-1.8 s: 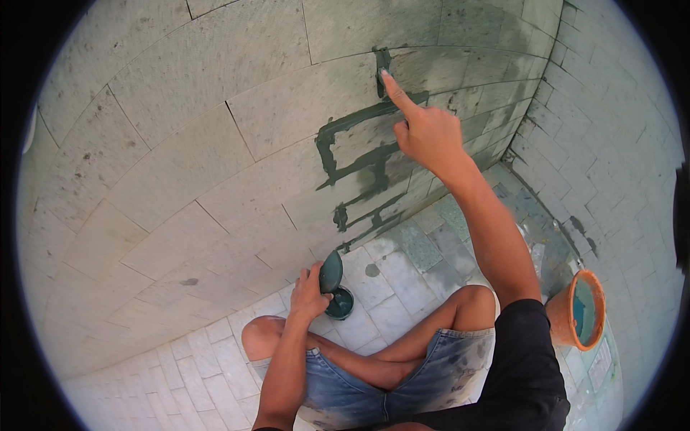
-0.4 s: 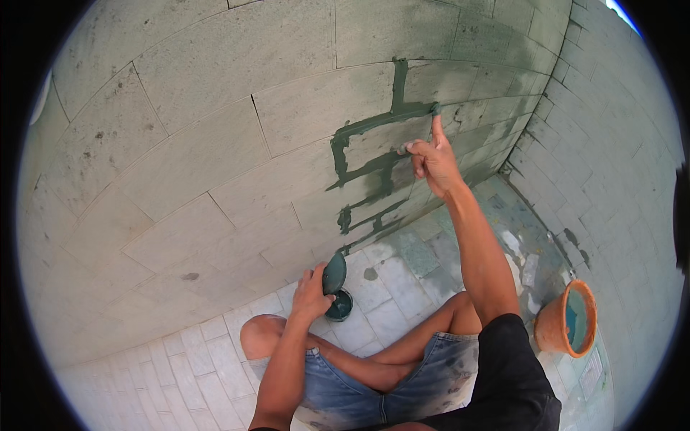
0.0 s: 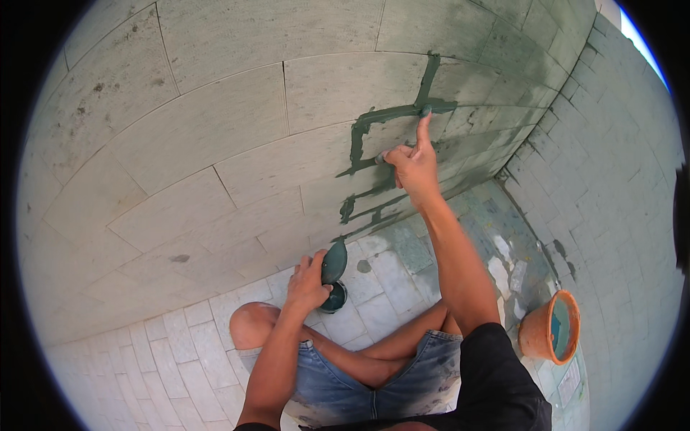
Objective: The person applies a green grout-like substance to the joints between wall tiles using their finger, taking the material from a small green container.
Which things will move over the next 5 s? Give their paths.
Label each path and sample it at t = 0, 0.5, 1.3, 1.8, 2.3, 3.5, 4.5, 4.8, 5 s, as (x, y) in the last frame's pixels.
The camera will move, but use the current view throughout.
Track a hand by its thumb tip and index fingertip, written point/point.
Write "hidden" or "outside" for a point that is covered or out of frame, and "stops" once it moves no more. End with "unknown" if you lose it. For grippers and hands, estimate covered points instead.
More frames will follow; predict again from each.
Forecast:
green grout-covered scraper pad: (334, 262) (331, 260) (319, 259) stops
left hand: (329, 290)/(324, 252) (326, 289)/(321, 251) (318, 286)/(308, 249) stops
right hand: (389, 155)/(430, 119) (329, 184)/(365, 128) (445, 94)/(453, 73) (426, 99)/(463, 74) (449, 100)/(473, 69) (416, 119)/(432, 71) (423, 101)/(450, 73) (405, 130)/(424, 76) (438, 107)/(467, 79)

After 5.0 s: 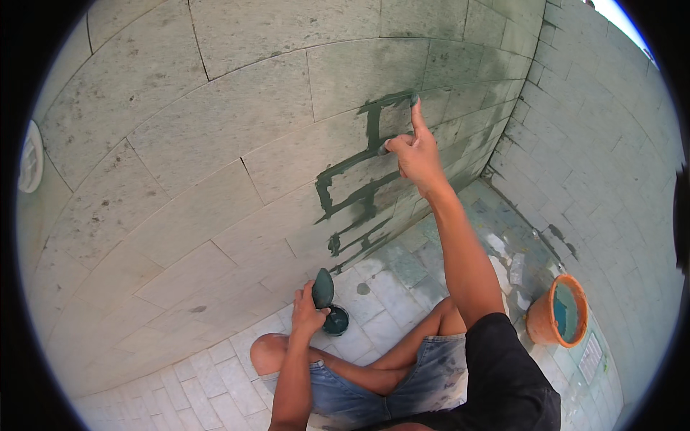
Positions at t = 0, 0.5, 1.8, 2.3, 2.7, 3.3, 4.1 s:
green grout-covered scraper pad: (322, 289) (323, 289) (323, 288) (325, 286) (318, 286) (321, 290) (307, 291)
left hand: (327, 312)/(312, 281) (327, 312)/(313, 281) (328, 311)/(313, 280) (329, 310)/(315, 280) (324, 310)/(308, 279) (325, 312)/(310, 282) (312, 314)/(296, 283)
right hand: (392, 144)/(418, 104) (375, 157)/(394, 112) (378, 150)/(394, 107) (351, 169)/(364, 114) (354, 217)/(334, 177) (350, 341)/(352, 340) (340, 337)/(338, 323)

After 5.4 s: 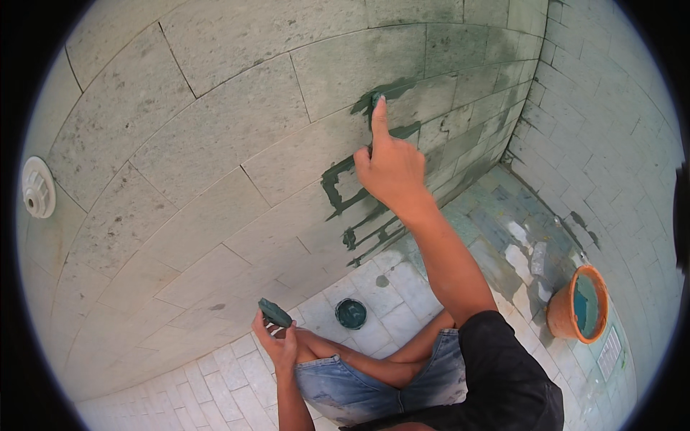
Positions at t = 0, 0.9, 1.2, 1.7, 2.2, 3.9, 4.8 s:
green grout-covered scraper pad: (275, 314) (277, 313) (277, 313) (276, 313) (279, 313) (257, 313) (257, 313)
right hand: (369, 156)/(386, 105) (349, 155)/(374, 104) (313, 180)/(339, 118) (350, 155)/(380, 105) (315, 183)/(335, 121) (329, 164)/(361, 113) (336, 180)/(338, 121)

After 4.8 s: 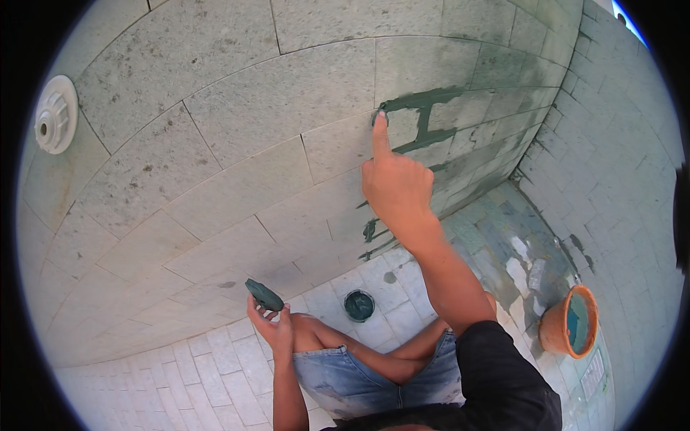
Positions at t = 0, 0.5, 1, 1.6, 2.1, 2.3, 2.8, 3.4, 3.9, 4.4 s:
right hand: (378, 169)/(390, 113) (362, 164)/(386, 109) (377, 159)/(406, 108) (376, 163)/(402, 113) (419, 142)/(445, 101) (429, 132)/(456, 99) (357, 181)/(365, 117) (380, 164)/(399, 109) (382, 114)/(380, 58) (391, 118)/(386, 53)

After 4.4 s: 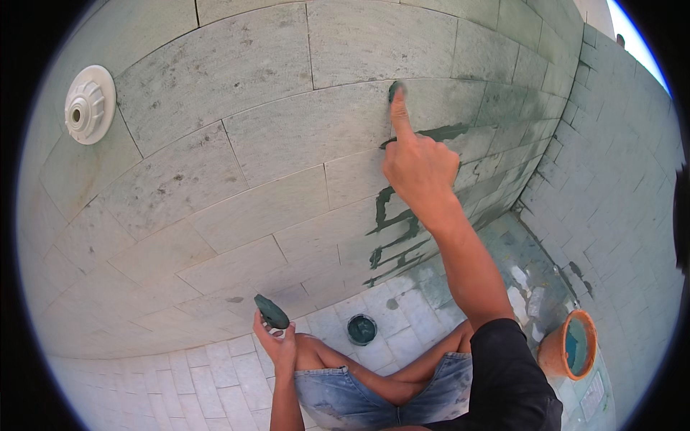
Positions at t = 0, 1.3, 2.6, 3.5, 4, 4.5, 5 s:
green grout-covered scraper pad: (272, 312) (264, 391) (268, 395) stops
left hand: (293, 326)/(258, 309) (275, 405)/(251, 387) (287, 408)/(260, 403) stops
right hand: (401, 151)/(400, 91) (382, 349)/(364, 324) (402, 167)/(390, 106) (412, 189)/(385, 143) (415, 168)/(391, 116) (415, 162)/(400, 106) (409, 144)/(396, 89)

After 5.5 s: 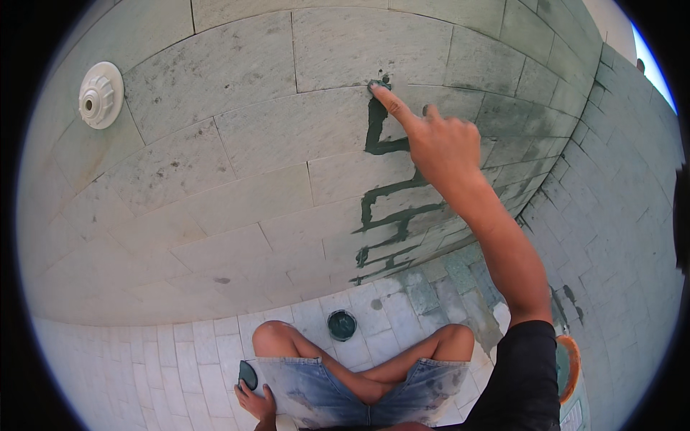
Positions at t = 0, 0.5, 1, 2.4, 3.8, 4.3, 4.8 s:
right hand: (424, 128)/(376, 88) (434, 137)/(420, 84) (400, 162)/(400, 101) (426, 154)/(426, 97) (410, 142)/(431, 91) (400, 143)/(428, 91) (397, 152)/(391, 88)

